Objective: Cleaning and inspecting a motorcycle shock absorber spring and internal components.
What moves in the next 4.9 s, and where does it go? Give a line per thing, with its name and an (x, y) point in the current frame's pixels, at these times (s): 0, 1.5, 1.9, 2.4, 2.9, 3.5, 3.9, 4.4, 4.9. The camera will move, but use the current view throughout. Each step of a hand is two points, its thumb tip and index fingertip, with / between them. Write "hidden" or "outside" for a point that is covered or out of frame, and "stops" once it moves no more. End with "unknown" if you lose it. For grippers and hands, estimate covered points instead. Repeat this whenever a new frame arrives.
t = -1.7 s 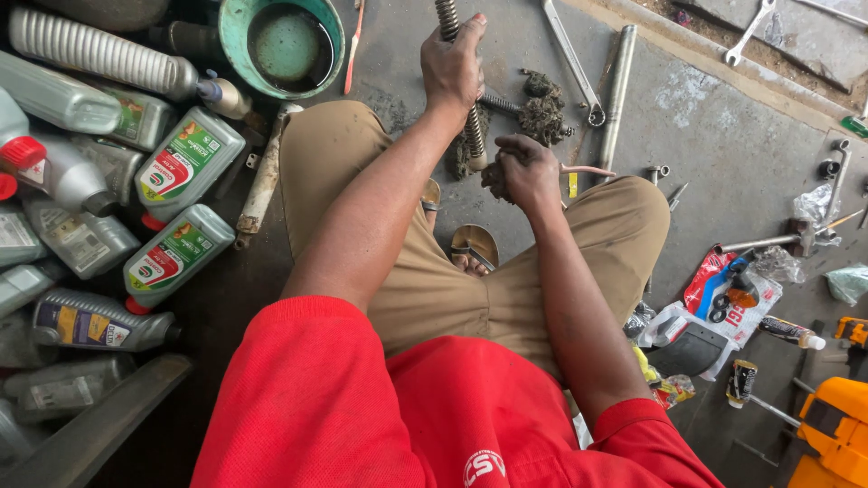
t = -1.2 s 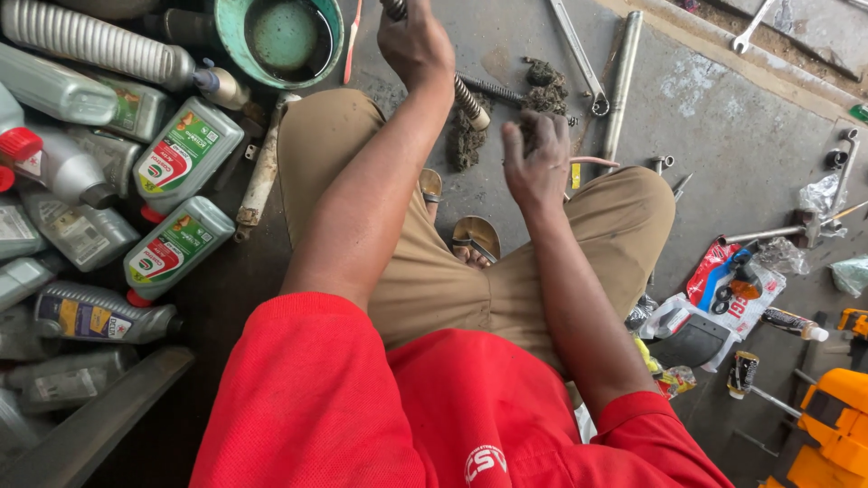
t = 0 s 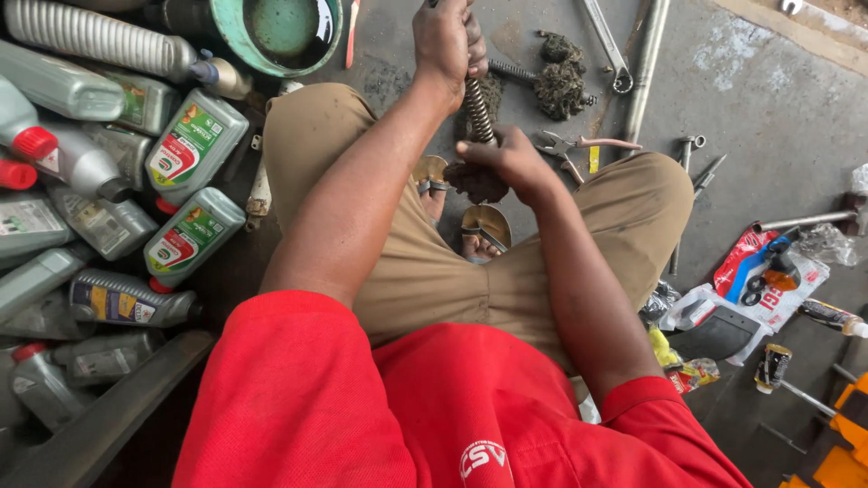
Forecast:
long metal coil spring with white bush: (461, 60) (449, 46) (471, 59) (463, 43) (513, 52) (499, 41) (506, 29) (508, 10) outside
dirty brown cotton waste rag: (475, 180) (471, 131) (462, 185) (504, 171) (519, 105) (505, 86) (521, 84) (519, 76) (534, 57)
black smartphone: hidden hidden hidden hidden hidden hidden hidden (642, 428) (625, 415)
left hand: outside/(453, 24) outside/(445, 9) outside/(477, 31) outside/(480, 22) (539, 57)/(518, 80) (528, 43)/(513, 68) (537, 35)/(522, 60) (538, 26)/(528, 52) (550, 6)/(543, 26)
right hand: (462, 144)/(467, 152) (444, 128)/(483, 122) (451, 144)/(456, 157) (467, 154)/(483, 130) (512, 85)/(518, 74) unknown

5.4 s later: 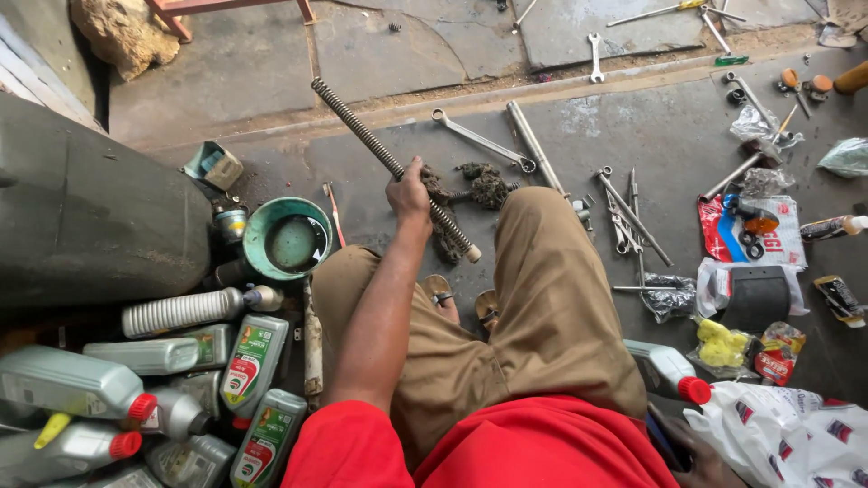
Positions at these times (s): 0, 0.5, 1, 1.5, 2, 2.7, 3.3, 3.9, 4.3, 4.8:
long metal coil spring with white bush: (396, 169) (388, 165) (390, 154) (378, 155) (393, 165) (367, 200) (364, 208) (397, 212) (413, 214) (379, 210)
dirty brown cotton waste rag: (433, 187) (422, 170) (423, 160) (414, 163) (428, 169) (480, 204) (434, 221) (446, 295) (454, 277) (464, 252)
left hand: (418, 157)/(423, 165) (402, 144)/(410, 150) (403, 137)/(411, 144) (396, 134)/(405, 144) (404, 147)/(418, 152) (353, 166)/(368, 173) (337, 183)/(350, 194) (369, 177)/(377, 196) (391, 182)/(397, 191) (360, 179)/(368, 193)
right hand: (652, 464)/(655, 404) (640, 401)/(629, 356) (634, 367)/(631, 335) (623, 361)/(628, 322) (583, 236)/(581, 216) (487, 185)/(490, 176) (410, 255)/(432, 221) (414, 266)/(434, 276) (427, 256)/(445, 261) (456, 234)/(449, 231)

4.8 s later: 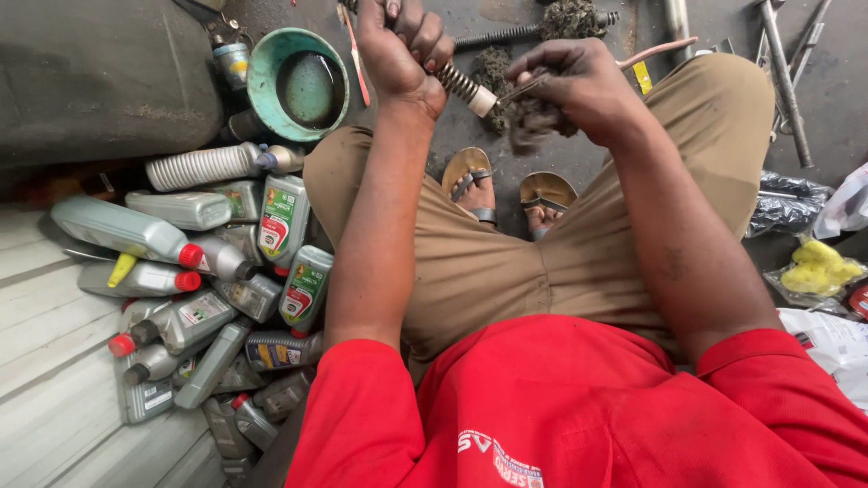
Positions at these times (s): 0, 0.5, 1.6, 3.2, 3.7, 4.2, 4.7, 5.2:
long metal coil spring with white bush: (407, 47) (365, 25) (409, 30) hidden hidden (491, 65) (445, 35) (402, 33)
dirty brown cotton waste rag: (532, 122) (543, 107) (491, 122) (554, 113) (552, 96) (510, 61) (466, 24) (466, 66)
left hand: outside/(388, 17) outside/(383, 23) (434, 0)/(440, 44) unknown
right hand: (523, 93)/(514, 84) (540, 54)/(530, 36) (483, 107)/(496, 108) (551, 55)/(554, 64) (571, 43)/(562, 55) unknown

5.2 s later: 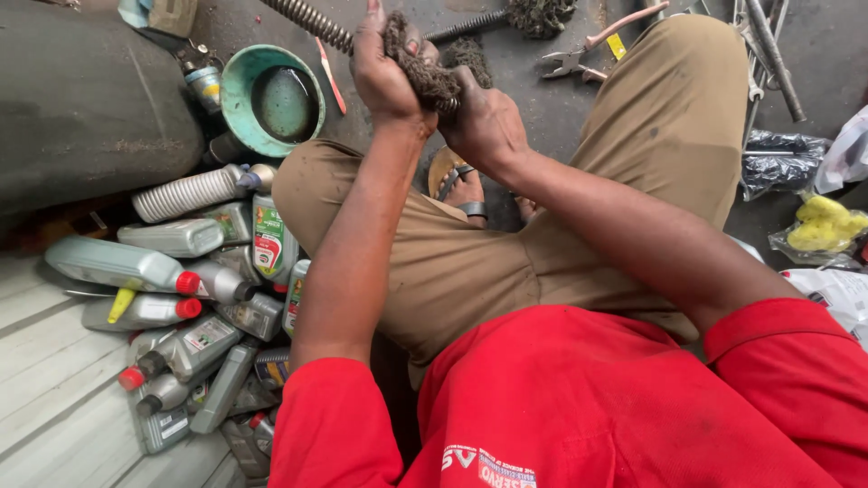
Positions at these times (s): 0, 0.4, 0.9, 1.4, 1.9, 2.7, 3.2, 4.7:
long metal coil spring with white bush: (353, 45) (368, 43) (340, 53) (425, 102) (507, 149) (461, 88) (499, 138) (497, 61)
dirty brown cotton waste rag: (422, 68) (437, 74) (400, 42) (445, 83) (483, 117) (447, 76) (470, 108) (504, 146)
left hand: (362, 11)/(383, 25) (394, 8)/(412, 24) (323, 28)/(350, 25) (376, 54)/(401, 54) (404, 126)/(426, 132) (407, 147)/(428, 161) (421, 64)/(446, 104) (447, 49)/(506, 101)
right hand: (444, 108)/(455, 73) (438, 145)/(445, 122) (439, 95)/(463, 30) (448, 73)/(466, 69) (470, 179)/(470, 177) (488, 136)/(510, 84) (480, 143)/(507, 150) (497, 69)/outside

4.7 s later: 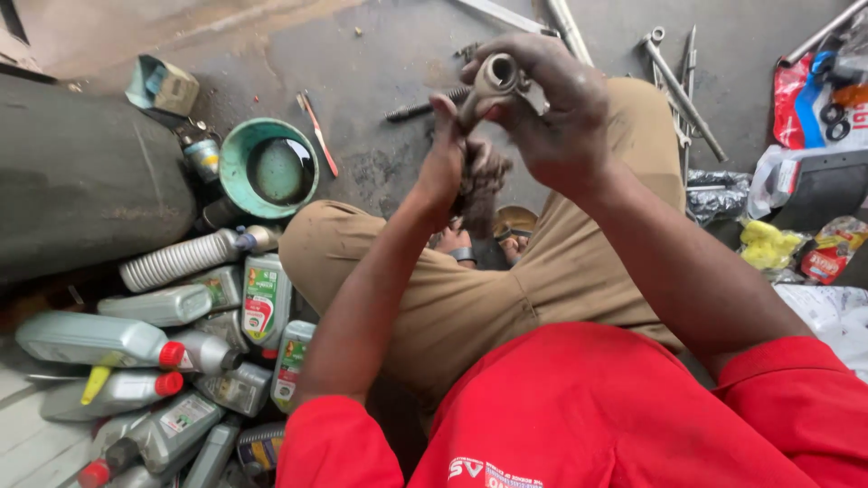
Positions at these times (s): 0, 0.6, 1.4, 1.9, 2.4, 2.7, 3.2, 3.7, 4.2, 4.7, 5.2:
long metal coil spring with white bush: (473, 115) (471, 104) (538, 244) (476, 101) (510, 88) (482, 91) (500, 130) (495, 130) (485, 150) (477, 143) (509, 138)
dirty brown cotton waste rag: (481, 183) (491, 184) (491, 314) (494, 158) (497, 137) (499, 124) (518, 169) (506, 212) (507, 221) (512, 207) (516, 193)
left hand: (436, 113)/(481, 150) (513, 137)/(498, 106) (524, 230)/(564, 189) (502, 110)/(502, 107) (511, 91)/(509, 70) (517, 80)/(511, 77) (541, 137)/(529, 136) (488, 138)/(510, 149) (503, 147)/(518, 164) (533, 108)/(520, 90) (526, 124)/(531, 117)
right hand: (475, 111)/(486, 61) (448, 72)/(463, 32) (657, 321)/(530, 297) (465, 10)/(463, 19) outside (527, 69)/(529, 46) (519, 87)/(482, 45) outside outside/(463, 56) (566, 28)/(578, 73) (672, 25)/(589, 31)

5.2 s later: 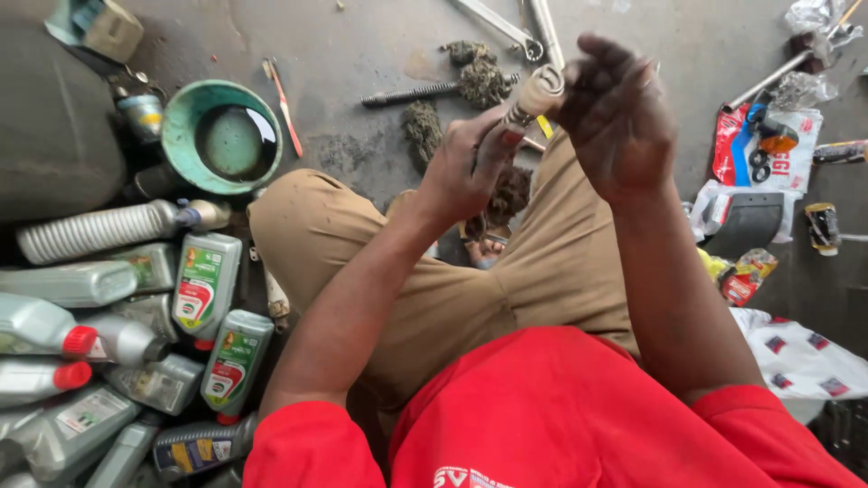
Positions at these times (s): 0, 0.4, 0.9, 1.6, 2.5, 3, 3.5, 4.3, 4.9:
long metal coil spring with white bush: (505, 140) (512, 179) (517, 260) (494, 155) (445, 143) (449, 181) (453, 150) (455, 150) (400, 128)
dirty brown cotton waste rag: (505, 194) (505, 250) (471, 321) (500, 211) (432, 95) (477, 123) (454, 94) (440, 97) (350, 68)
left hand: (525, 129)/(527, 121) (507, 161)/(522, 188) (535, 249)/(535, 208) (519, 151)/(514, 152) (368, 55)/(387, 69) (421, 114)/(413, 138) (388, 88)/(420, 53) (393, 85)/(417, 62) (257, 42)/(279, 11)
right hand: (669, 58)/(592, 47) (582, 169)/(575, 64) (543, 356)/(463, 309) (512, 92)/(527, 78) (465, 176)/(472, 147) (468, 195)/(469, 203) (486, 170)/(473, 189) (471, 173)/(456, 188) (451, 191)/(449, 165)

